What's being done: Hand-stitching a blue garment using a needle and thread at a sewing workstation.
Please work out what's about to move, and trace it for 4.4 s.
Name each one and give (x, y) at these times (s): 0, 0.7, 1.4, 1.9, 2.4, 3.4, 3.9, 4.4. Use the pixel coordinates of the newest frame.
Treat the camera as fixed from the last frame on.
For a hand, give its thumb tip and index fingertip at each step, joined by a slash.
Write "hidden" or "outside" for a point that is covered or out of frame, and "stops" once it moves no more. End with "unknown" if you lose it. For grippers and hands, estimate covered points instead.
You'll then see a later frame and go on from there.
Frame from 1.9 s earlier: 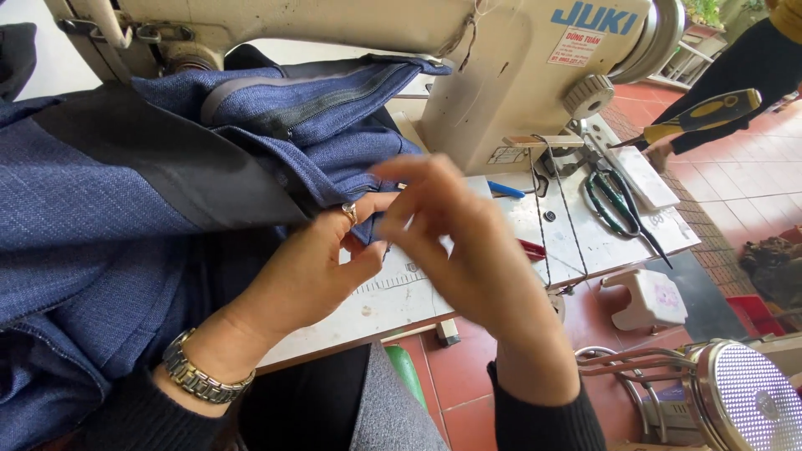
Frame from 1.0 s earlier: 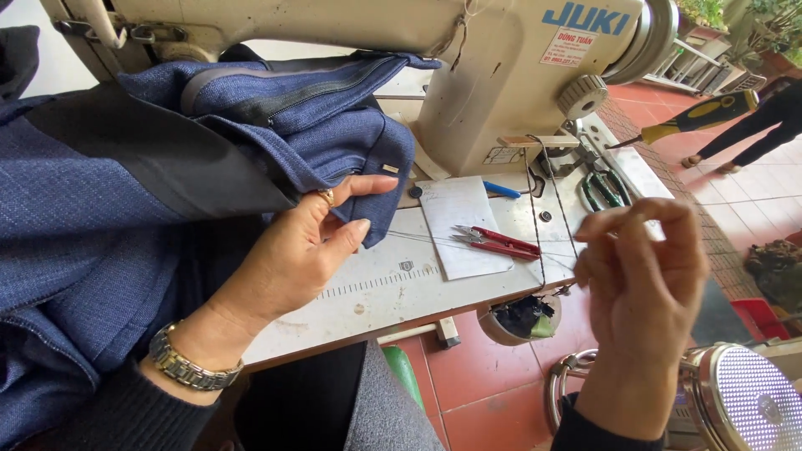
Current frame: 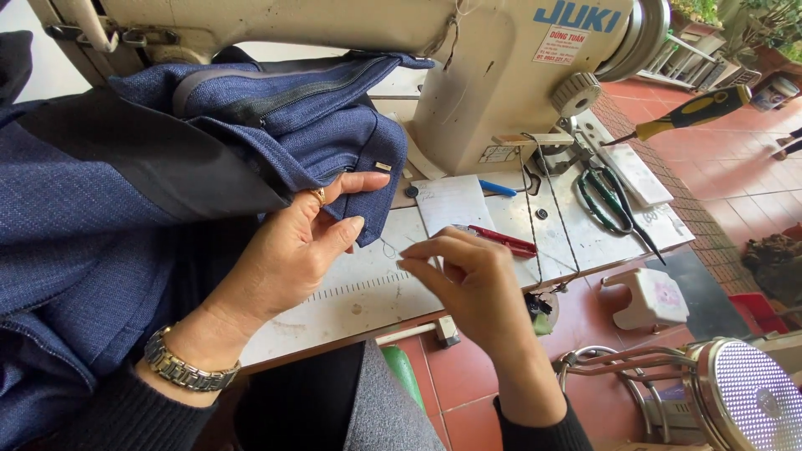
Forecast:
sewing needle with thread: (400, 257) (516, 243) (480, 243) (440, 234) (400, 225) (416, 255) (397, 217) (383, 233)
right hand: (403, 264)/(403, 257) (530, 227)/(534, 238) (513, 242)/(493, 220) (384, 264)/(389, 255) (399, 232)/(410, 247) (457, 241)/(437, 207) (408, 229)/(418, 240) (399, 248)/(387, 239)

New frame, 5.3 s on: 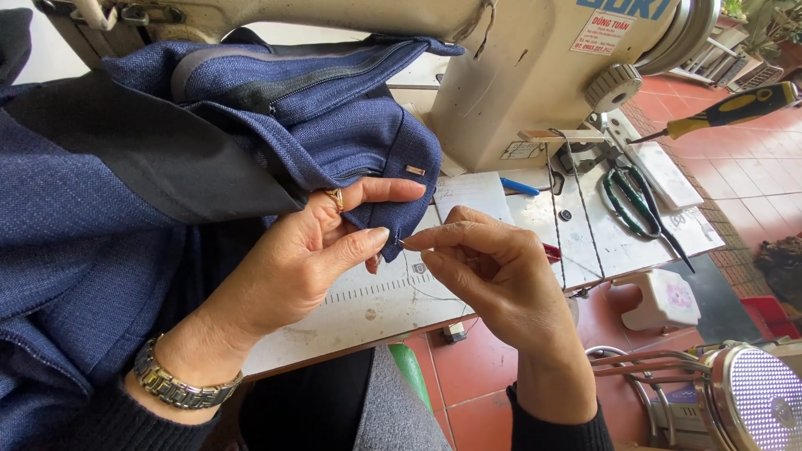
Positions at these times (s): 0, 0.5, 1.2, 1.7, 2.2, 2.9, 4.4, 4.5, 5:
right hand: (425, 256)/(407, 245) (421, 254)/(405, 249) (422, 257)/(408, 252) (422, 257)/(410, 253) (423, 258)/(408, 252) (417, 254)/(409, 255) stops

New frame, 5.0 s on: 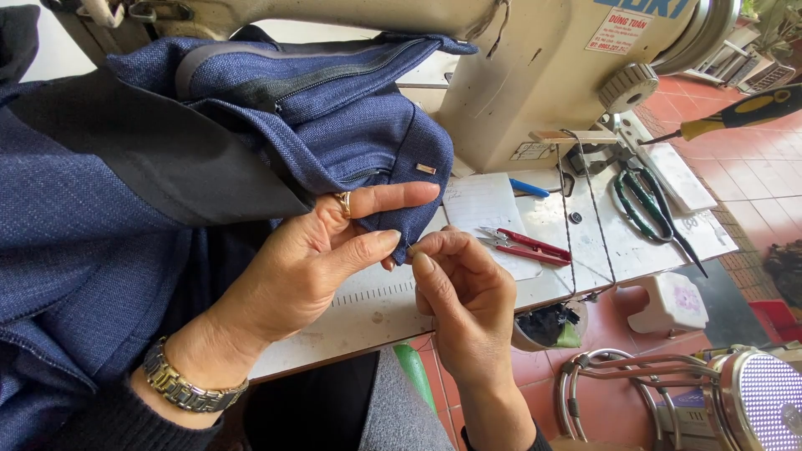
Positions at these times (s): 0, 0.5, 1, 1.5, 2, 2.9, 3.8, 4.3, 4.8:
left hand: (398, 239)/(433, 193) (398, 241)/(437, 198) stops
right hand: (421, 257)/(417, 255) (420, 254)/(417, 256) (418, 256)/(419, 256) (423, 260)/(418, 257) (421, 260)/(419, 261) (420, 261)/(419, 260) (422, 256)/(420, 258) (420, 255)/(419, 262) (428, 262)/(434, 271)

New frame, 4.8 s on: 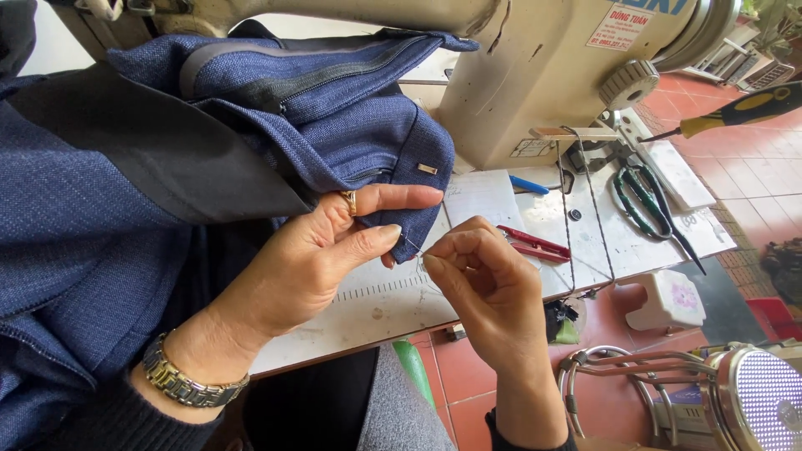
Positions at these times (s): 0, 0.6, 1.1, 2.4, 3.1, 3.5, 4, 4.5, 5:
blue garment with black lining: (192, 168) (190, 172) (195, 179) (171, 179) (179, 172) (181, 171) (179, 173) (184, 169) (187, 170)
sewing needle with thread: (415, 247) (413, 250) (401, 266) hidden hidden (464, 258) (507, 250) (439, 268) hidden
left hand: (398, 232)/(437, 201) (406, 243)/(446, 202) (392, 253)/(433, 189) (392, 234)/(427, 181) (394, 231)/(427, 176) (392, 231)/(427, 176) (394, 230)/(426, 177) (400, 230)/(427, 176) (395, 236)/(429, 183)
right hand: (427, 260)/(434, 268) (422, 255)/(433, 270) (410, 278)/(407, 239) outside/(782, 276) (446, 271)/(447, 229) (468, 265)/(471, 267) (539, 259)/(523, 230) (485, 251)/(501, 203) (412, 312)/(413, 300)

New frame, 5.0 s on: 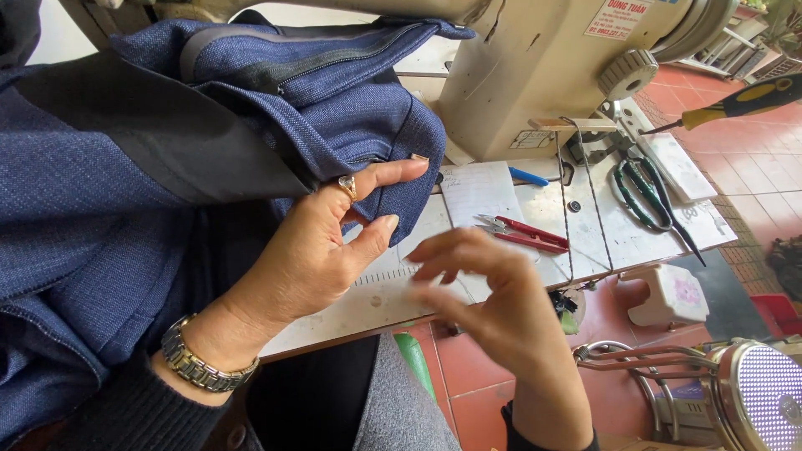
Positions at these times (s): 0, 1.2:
right hand: (407, 297)/(409, 285) (423, 238)/(439, 256)

